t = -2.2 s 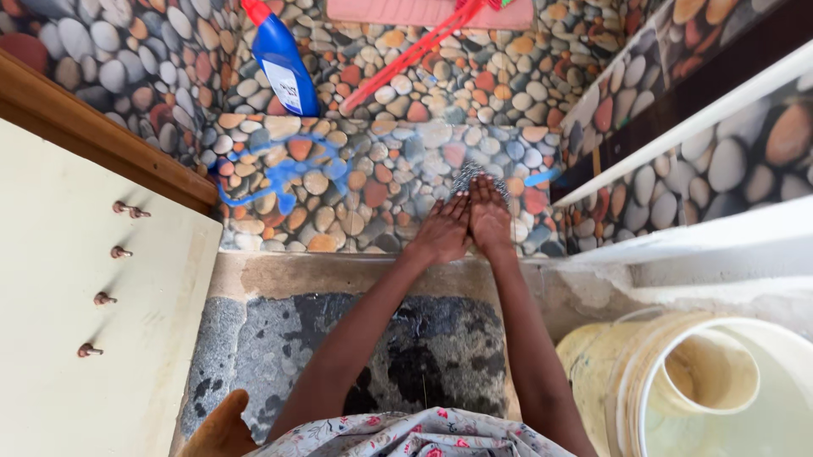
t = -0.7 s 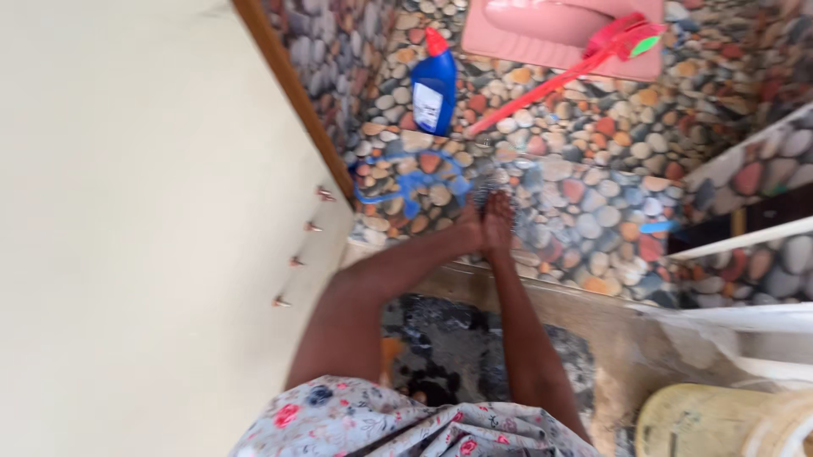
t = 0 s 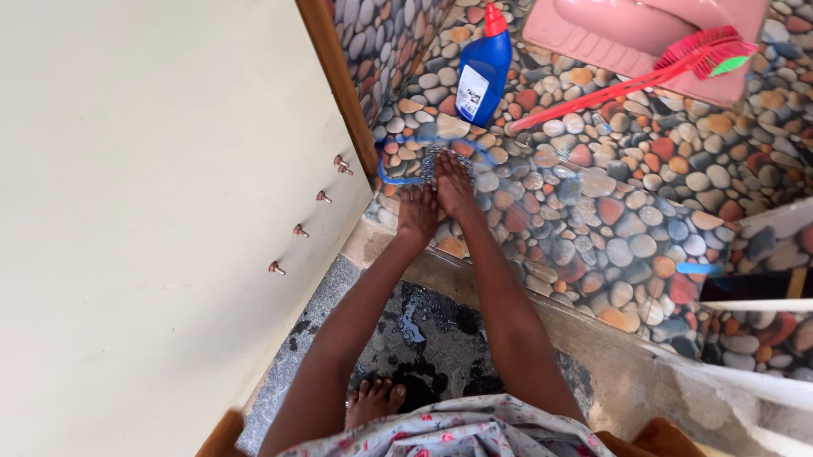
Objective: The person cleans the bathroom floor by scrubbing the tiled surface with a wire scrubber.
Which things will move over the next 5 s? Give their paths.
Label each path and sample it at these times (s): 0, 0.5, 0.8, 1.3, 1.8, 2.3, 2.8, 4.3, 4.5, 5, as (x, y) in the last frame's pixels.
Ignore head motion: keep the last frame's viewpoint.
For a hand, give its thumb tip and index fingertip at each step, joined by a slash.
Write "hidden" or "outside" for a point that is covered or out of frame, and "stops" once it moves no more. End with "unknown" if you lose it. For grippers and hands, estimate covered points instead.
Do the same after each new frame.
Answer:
steel wire scrubber: (443, 165) (389, 207) (398, 204) (431, 231) (402, 147) (389, 118) (395, 140) (433, 110) (440, 118) (531, 151)
left hand: (431, 221)/(435, 198) (409, 253)/(402, 224) (408, 255)/(401, 225) (446, 289)/(439, 257) (413, 194)/(395, 166) (409, 181)/(386, 148) (412, 157)/(389, 143) (455, 115)/(439, 99) (462, 121)/(443, 106) (549, 154)/(536, 145)
right hand: (438, 181)/(439, 156) (418, 212)/(378, 201) (401, 216)/(384, 198) (436, 249)/(418, 229) (400, 159)/(387, 141) (389, 130)/(381, 112) (391, 157)/(378, 138) (421, 134)/(426, 104) (427, 143)/(437, 112) (493, 172)/(509, 148)

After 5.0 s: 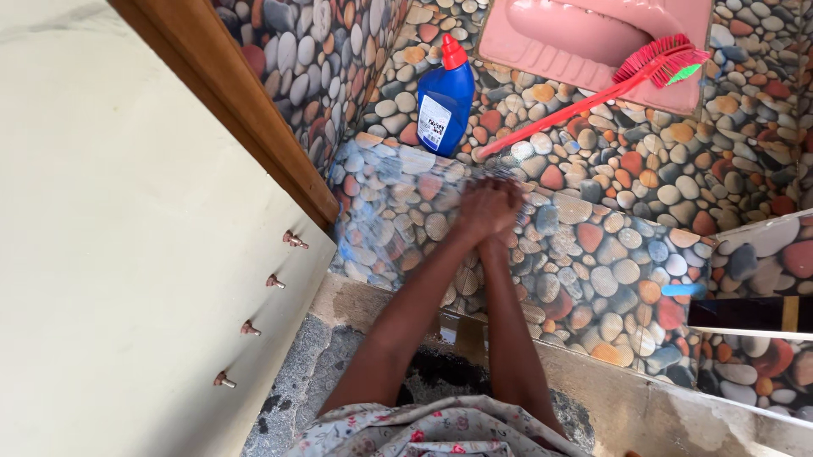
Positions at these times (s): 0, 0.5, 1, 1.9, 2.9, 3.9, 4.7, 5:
steel wire scrubber: (495, 188) (448, 177) (515, 204) (559, 208) (411, 220) (425, 256) (384, 248) (368, 242)
left hand: (516, 195)/(500, 183) (473, 186)/(457, 169) (544, 208)/(517, 186) (591, 232)/(561, 202) (427, 238)/(395, 212) (449, 285)/(418, 250) (407, 285)/(368, 262) (399, 330)/(355, 305)
right hand: (459, 210)/(472, 183) (428, 200)/(435, 173) (488, 220)/(495, 193) (528, 236)/(543, 204) (401, 251)/(396, 217) (424, 282)/(415, 249) (384, 271)/(365, 245) (377, 269)/(349, 245)

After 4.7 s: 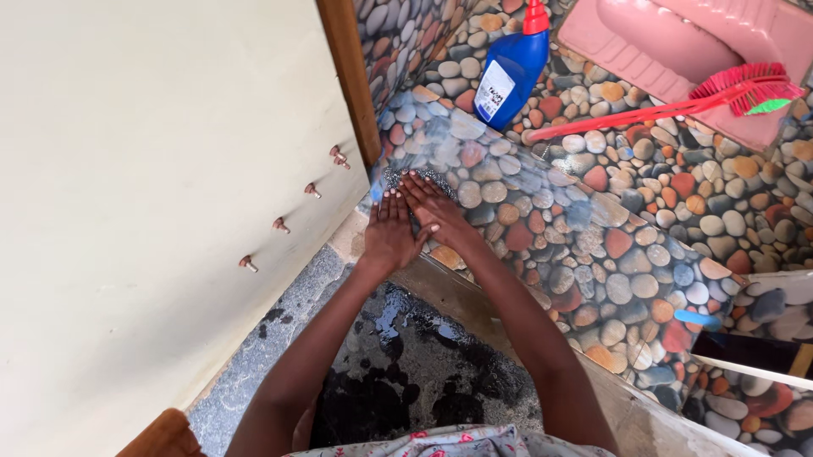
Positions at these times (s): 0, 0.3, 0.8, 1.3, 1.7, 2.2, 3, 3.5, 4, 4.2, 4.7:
steel wire scrubber: (420, 187) (408, 178) (399, 199) (496, 246) (439, 227) (473, 201) (486, 191) (478, 217) (468, 191) (462, 213) (442, 222)
left hand: (434, 223)/(403, 195) (413, 264)/(379, 230) (394, 265)/(373, 229) (462, 277)/(477, 243) (419, 270)/(427, 232) (460, 238)/(470, 201) (475, 215)/(481, 183) (468, 246)/(470, 215) (463, 219)/(461, 187) (459, 247)/(459, 212) (429, 261)/(435, 225)
right hand: (414, 211)/(403, 181) (408, 206)/(389, 176) (385, 216)/(381, 191) (478, 258)/(488, 236) (433, 247)/(434, 222) (474, 228)/(475, 203) (486, 217)/(485, 189) (478, 247)/(477, 222) (466, 216)/(467, 193) (468, 243)/(467, 217) (440, 248)/(441, 222)

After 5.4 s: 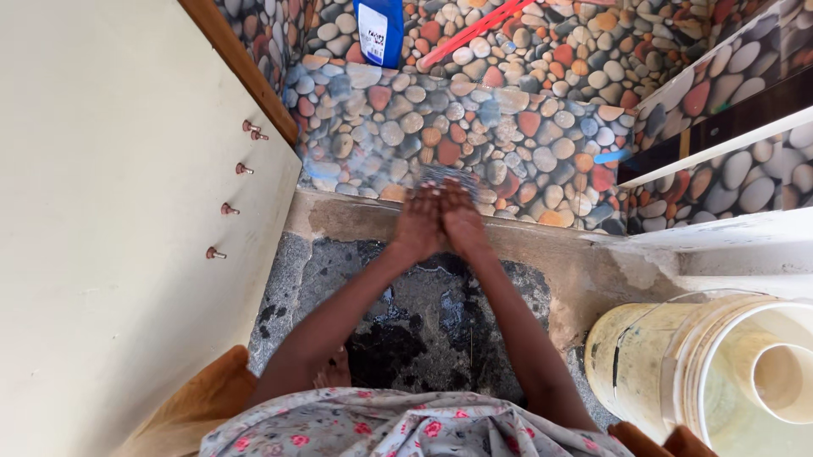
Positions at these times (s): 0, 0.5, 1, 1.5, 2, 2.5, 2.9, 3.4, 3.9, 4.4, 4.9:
steel wire scrubber: (446, 187) (485, 200) (454, 186) (565, 211) (509, 202) (484, 195) (527, 194) (520, 200) (524, 171) (501, 143) (501, 158)
left hand: (441, 226)/(434, 190) (488, 246)/(481, 207) (442, 238)/(449, 194) (543, 258)/(557, 217) (488, 253)/(501, 215) (471, 240)/(475, 210) (510, 250)/(521, 201) (519, 256)/(524, 210) (510, 203)/(515, 178) (485, 159)/(489, 150) (486, 177)/(498, 169)
right hand: (448, 213)/(443, 185) (495, 231)/(489, 206) (454, 213)/(450, 189) (560, 239)/(564, 212) (515, 234)/(510, 207) (488, 222)/(484, 197) (531, 212)/(527, 198) (539, 213)/(531, 200) (531, 189)/(528, 183) (515, 165)/(504, 155) (511, 173)/(503, 168)

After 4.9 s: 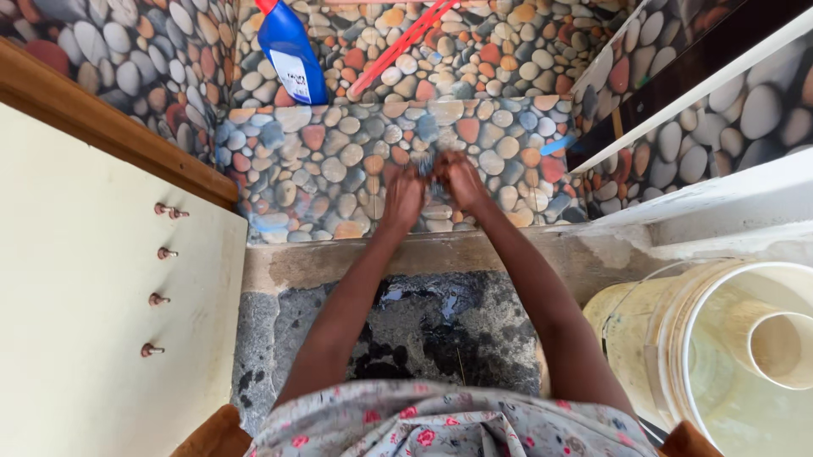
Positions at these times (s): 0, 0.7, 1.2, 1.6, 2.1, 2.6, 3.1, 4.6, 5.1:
steel wire scrubber: (429, 170) (424, 157) (402, 178) (383, 194) (361, 135) (356, 119) (351, 139) (302, 96) (291, 99)
left hand: (419, 192)/(429, 181) (412, 172)/(419, 165) (389, 194)/(399, 187) (372, 210)/(384, 202) (355, 150)/(361, 145) (348, 125)/(356, 119) (339, 140)/(350, 133) (296, 114)/(302, 107) (284, 118)/(289, 108)
right hand: (444, 181)/(434, 179) (439, 164)/(427, 159) (416, 186)/(408, 181) (404, 201)/(385, 198) (379, 141)/(363, 131) (374, 123)/(362, 121) (368, 135)/(356, 133) (316, 107)/(308, 107) (302, 104)/(292, 101)

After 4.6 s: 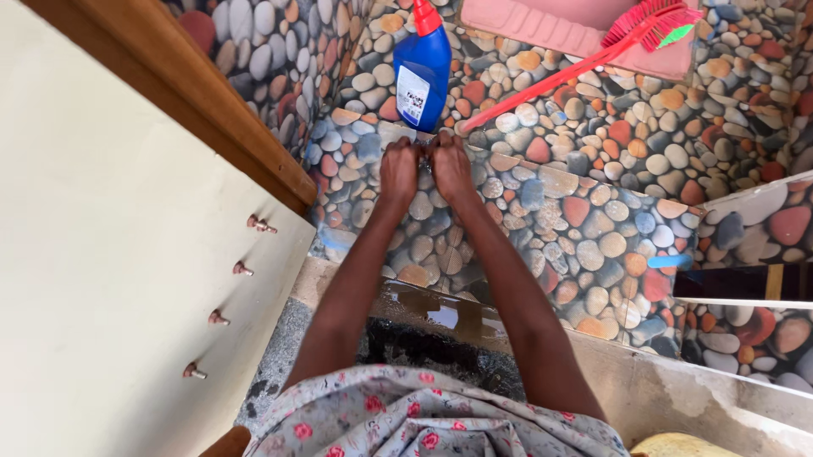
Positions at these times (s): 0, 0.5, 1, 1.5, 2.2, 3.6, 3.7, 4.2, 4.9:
steel wire scrubber: (424, 147) (411, 144) (378, 158) (338, 115) (326, 117) (322, 146) (327, 159) (336, 215) (332, 228)
left hand: (412, 163)/(420, 158) (397, 160)/(405, 150) (377, 181)/(379, 162) (355, 138)/(341, 124) (361, 175)/(339, 152) (370, 248)/(343, 220) (364, 255)/(338, 229) (346, 294)/(327, 265) (318, 307)/(300, 281)
right hand: (433, 161)/(424, 158) (420, 152)/(411, 146) (395, 165)/(381, 155) (352, 118)/(338, 105) (335, 109)/(324, 106) (320, 172)/(297, 160) (327, 188)/(306, 174) (340, 239)/(320, 228) (331, 254)/(312, 240)

